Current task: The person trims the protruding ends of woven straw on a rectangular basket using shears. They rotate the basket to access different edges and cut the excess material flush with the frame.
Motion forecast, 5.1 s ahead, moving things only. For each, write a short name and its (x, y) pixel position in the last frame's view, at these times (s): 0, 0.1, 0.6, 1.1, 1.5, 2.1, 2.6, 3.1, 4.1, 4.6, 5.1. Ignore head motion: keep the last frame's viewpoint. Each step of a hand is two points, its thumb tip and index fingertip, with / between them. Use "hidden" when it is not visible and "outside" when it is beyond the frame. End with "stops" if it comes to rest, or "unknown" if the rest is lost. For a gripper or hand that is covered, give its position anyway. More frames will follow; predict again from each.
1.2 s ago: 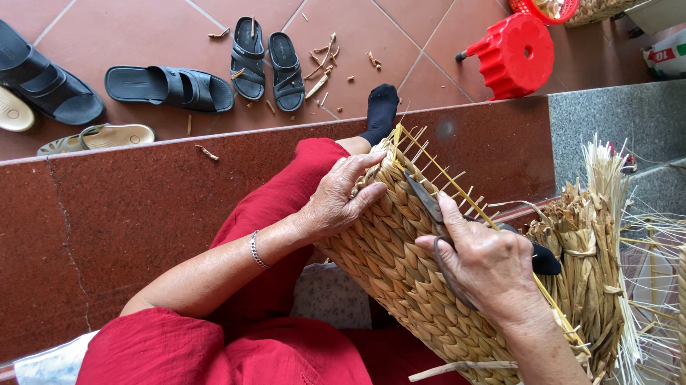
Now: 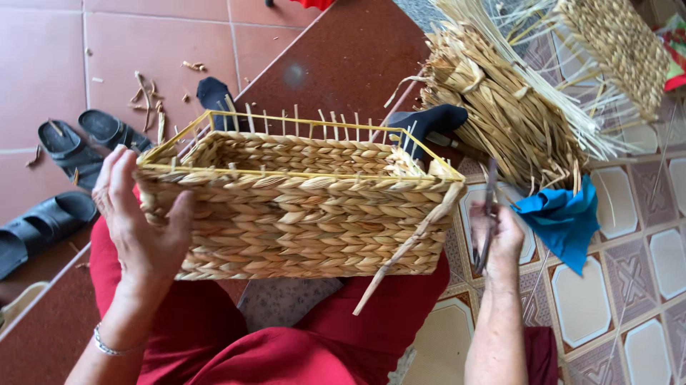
rectangular woven straw basket with yellow frame: (298, 203) (308, 207) (321, 206) (328, 200) (323, 193) (315, 189) (323, 192) (318, 189) (315, 198) (320, 190) (318, 188)
dark metal shears: (488, 219) (477, 226) (446, 272) (472, 279) stops
left hand: (185, 194)/(136, 157) (238, 199)/(234, 174) (432, 190)/(455, 175) (417, 205)/(443, 174) (403, 209)/(433, 172) (378, 204)/(416, 172) (349, 199)/(365, 173) (349, 200)/(375, 168) (350, 212)/(364, 176) (321, 178)/(348, 144) (329, 204)/(351, 162)
right hand: (474, 209)/(477, 204) (466, 218)/(478, 205) (439, 277)/(451, 271) (474, 219)/(485, 195) (447, 194)/(454, 173) (440, 192)/(444, 173) (437, 188)/(440, 173) (399, 189)/(390, 169) (373, 201)/(373, 179) (361, 184)/(362, 165) (370, 186)/(365, 167)

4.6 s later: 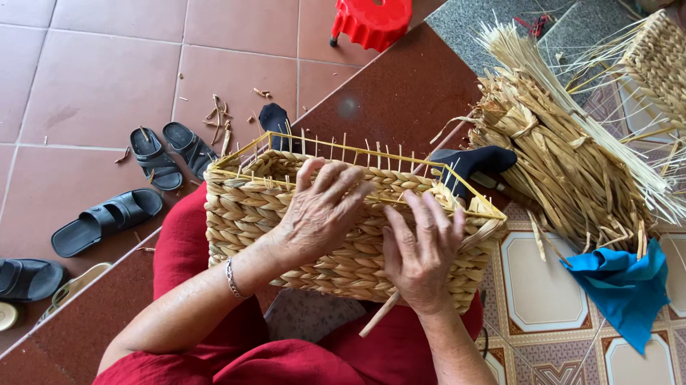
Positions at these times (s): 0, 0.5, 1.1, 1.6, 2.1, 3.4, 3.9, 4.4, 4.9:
rectangular woven straw basket with yellow frame: (345, 222) (344, 220) (342, 224) (338, 222) (336, 217) (333, 211) (333, 207) (316, 210) (325, 204)
left hand: (348, 212)/(376, 184) (353, 236)/(378, 200) (305, 230)/(319, 205) (297, 206)/(321, 173) (273, 212)/(293, 175) (275, 202)/(264, 166) (249, 212)/(242, 179) (214, 191)/(207, 159) (236, 196)/(239, 163)
right hand: (385, 223)/(388, 205) (393, 225)/(390, 207) (393, 227)/(378, 204) (342, 218)/(333, 194) (333, 207)/(317, 185) (308, 198)/(295, 178) (287, 201)/(278, 174) (281, 200)/(276, 173) (280, 195)/(275, 168)

